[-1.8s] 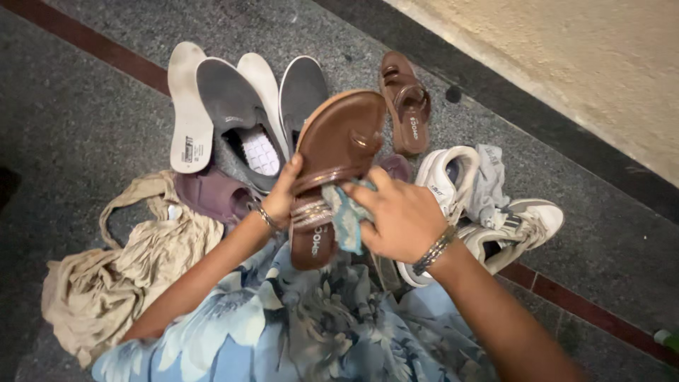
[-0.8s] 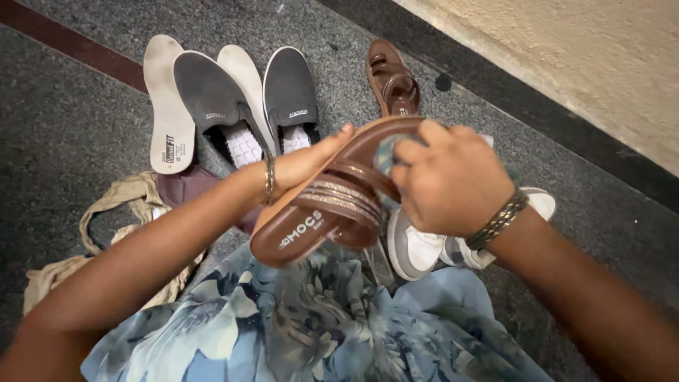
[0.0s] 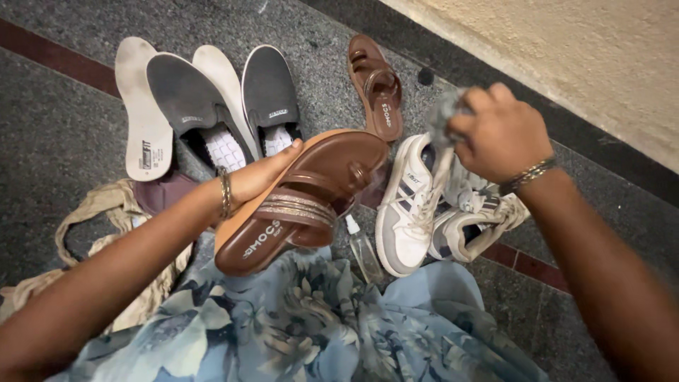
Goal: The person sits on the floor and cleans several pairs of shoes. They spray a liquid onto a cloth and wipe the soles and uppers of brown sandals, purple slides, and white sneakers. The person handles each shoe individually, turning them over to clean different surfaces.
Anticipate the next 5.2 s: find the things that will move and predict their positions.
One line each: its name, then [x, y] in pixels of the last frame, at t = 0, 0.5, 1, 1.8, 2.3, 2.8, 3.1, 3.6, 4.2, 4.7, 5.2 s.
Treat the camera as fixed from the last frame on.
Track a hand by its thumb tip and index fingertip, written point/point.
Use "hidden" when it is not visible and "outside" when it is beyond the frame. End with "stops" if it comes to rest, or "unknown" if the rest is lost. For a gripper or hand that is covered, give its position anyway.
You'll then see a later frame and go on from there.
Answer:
brown strappy sandal: [306, 196] [309, 184] [306, 172] [303, 171] [317, 184] [295, 177] [299, 184] [293, 166] [296, 157] [282, 129] [282, 131]
blue-grey patterned cloth: [448, 122] [395, 120] [364, 102] [442, 101] [354, 168] [419, 164] [352, 155] [334, 169] [329, 175] [321, 187] [286, 219]
left hand: [300, 140]/[331, 163] [297, 151]/[310, 174] [284, 155]/[293, 174] [281, 161]/[296, 165] [305, 180]/[308, 179] [284, 157]/[289, 176] [284, 160]/[299, 178] [262, 138]/[297, 150] [262, 142]/[296, 153] [256, 136]/[275, 155] [249, 139]/[263, 147]
right hand: [444, 140]/[441, 132] [413, 147]/[406, 137] [372, 138]/[365, 118] [438, 132]/[431, 128] [378, 194]/[374, 181] [430, 187]/[425, 173] [377, 186]/[357, 166] [337, 194]/[343, 170] [325, 198]/[324, 179] [324, 208]/[330, 199] [289, 225]/[290, 202]

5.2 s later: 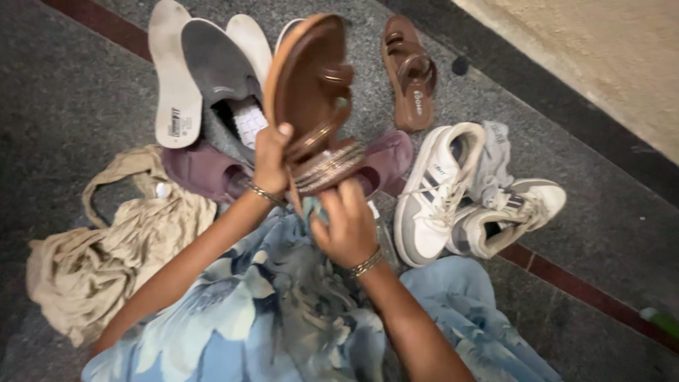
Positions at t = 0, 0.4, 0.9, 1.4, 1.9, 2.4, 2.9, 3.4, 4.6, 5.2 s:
brown strappy sandal: [316, 119] [309, 108] [288, 116] [271, 110] [290, 114] [294, 113] [298, 108] [309, 124] [334, 149] [320, 155]
blue-grey patterned cloth: [315, 208] [351, 176] [343, 180] [357, 191] [339, 206] [323, 218] [331, 212] [329, 188] [403, 189] [394, 169]
left hand: [284, 124]/[295, 133] [266, 104]/[299, 98] [245, 102]/[284, 98] [226, 94]/[279, 88] [253, 108]/[291, 101] [251, 101]/[285, 95] [265, 109]/[299, 105] [281, 118]/[311, 118] [296, 123]/[332, 138] [297, 123]/[323, 137]
right hand: [318, 214]/[321, 192] [331, 194]/[343, 182] [340, 192]/[355, 158] [363, 192]/[370, 169] [336, 229]/[336, 204] [327, 245]/[312, 224] [333, 235]/[328, 218] [324, 209]/[326, 188] [423, 198]/[421, 163] [397, 192]/[390, 168]

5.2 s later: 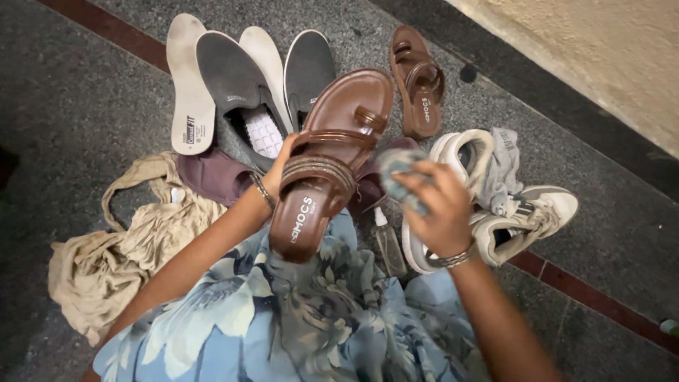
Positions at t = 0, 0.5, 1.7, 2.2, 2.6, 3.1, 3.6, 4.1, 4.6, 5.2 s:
brown strappy sandal: [329, 161] [334, 167] [333, 183] [318, 164] [343, 143] [371, 98] [362, 89] stops
blue-grey patterned cloth: [401, 175] [405, 153] [447, 109] [452, 131] hidden hidden hidden [406, 231] stops
clear spray bottle: [388, 244] [388, 244] [388, 244] [388, 244] [388, 244] [388, 244] [388, 244] [388, 244] [404, 217] [415, 205]
left hand: [306, 131]/[332, 144] [307, 136]/[336, 152] [324, 148]/[321, 179] [296, 127]/[326, 140] [310, 117]/[355, 127] [313, 112]/[321, 111] [323, 148]/[328, 149] [340, 226]/[344, 200] [340, 246]/[339, 242] [367, 207]/[372, 197]
right hand: [405, 198]/[397, 174] [392, 178]/[380, 158] [439, 139]/[427, 124] [419, 148]/[419, 132] [350, 200]/[359, 204] [355, 162]/[393, 147] [352, 118]/[387, 114] [392, 228]/[392, 224] [387, 218]/[396, 211] [430, 202]/[426, 195]

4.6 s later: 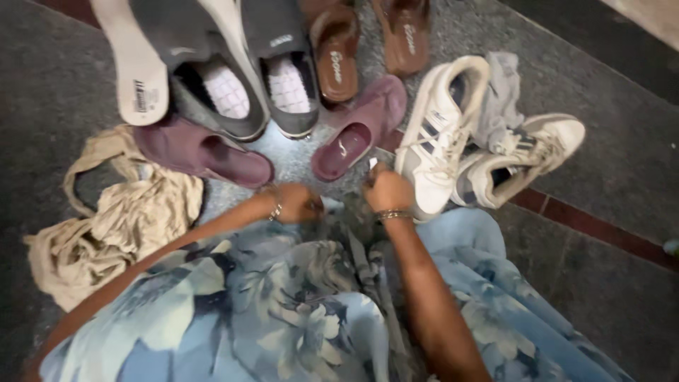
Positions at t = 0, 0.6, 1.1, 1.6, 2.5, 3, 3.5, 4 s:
clear spray bottle: [377, 178] [382, 164] [361, 176] [380, 171] [344, 197] [285, 240] [259, 259] [250, 239]
purple slide: [361, 127] [361, 127] [359, 134] [414, 109] [280, 110] [274, 104] [277, 106] [293, 132]
left hand: [318, 215]/[318, 212] [341, 172]/[346, 160] [316, 150]/[322, 148] [298, 130]/[307, 128] [250, 106]/[288, 106] [251, 104]/[280, 96] [257, 104]/[282, 100] [278, 129]/[294, 122]
right hand: [366, 181]/[375, 173] [408, 159]/[404, 152] [359, 139]/[364, 146] [363, 154]/[382, 154] [415, 125]/[372, 167] [314, 174]/[305, 211] [300, 191]/[291, 228] [312, 153]/[290, 199]

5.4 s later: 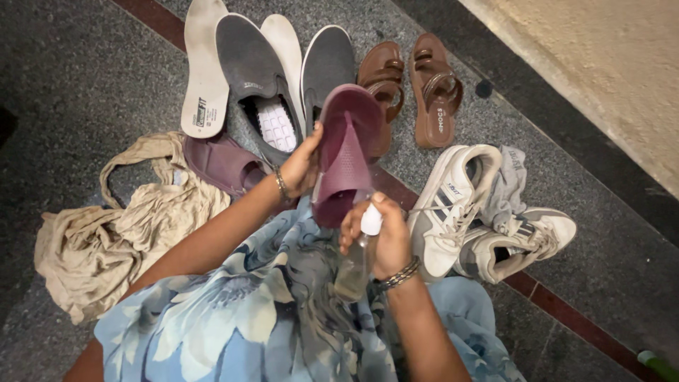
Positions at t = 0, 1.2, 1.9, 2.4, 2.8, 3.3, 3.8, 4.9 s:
blue-grey patterned cloth: hidden hidden [366, 224] [358, 175] [342, 117] [360, 230] [353, 188] [355, 127]
clear spray bottle: [359, 255] [342, 275] [406, 166] stops
purple slide: [346, 154] [332, 128] [311, 125] [347, 129] [342, 125] [320, 100] [334, 104] [334, 86]
left hand: [316, 125]/[343, 127] [301, 105]/[336, 110] [302, 118]/[319, 119] [308, 111]/[357, 117] [309, 116]/[354, 119] [269, 83]/[337, 87] [288, 92]/[331, 85] [320, 115]/[352, 113]
right hand: [382, 192]/[360, 226] [370, 219]/[354, 242] [363, 241]/[377, 219] [359, 201]/[366, 179] [342, 179]/[339, 153] [381, 244]/[372, 226] [329, 195]/[349, 195] [330, 186]/[351, 148]

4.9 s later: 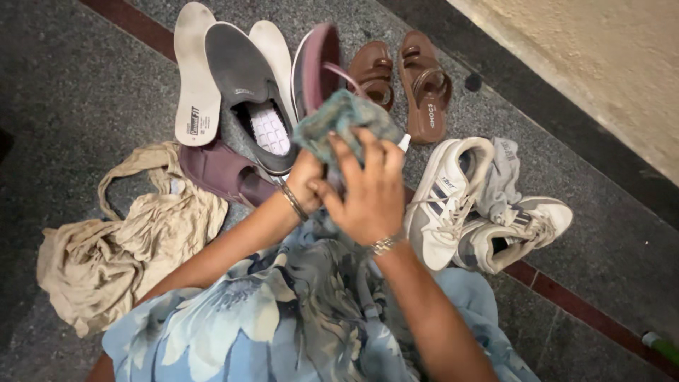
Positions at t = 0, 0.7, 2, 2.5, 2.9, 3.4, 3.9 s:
blue-grey patterned cloth: [342, 127] [396, 141] [337, 153] [380, 117] [379, 231] [394, 130] [517, 79]
purple slide: [324, 90] [343, 151] [344, 209] [342, 189] [340, 186] [345, 157] [467, 141]
left hand: [311, 119]/[343, 116] [311, 128]/[356, 139] [353, 194]/[356, 180] [336, 182]/[350, 176] [315, 194]/[335, 176] [325, 120]/[364, 141] [466, 82]/[494, 113]
right hand: [323, 186]/[341, 148] [401, 198]/[397, 164] [361, 175]/[345, 170] [408, 148]/[403, 131] [383, 215]/[381, 209] [383, 198]/[391, 173] [488, 152]/[488, 120]

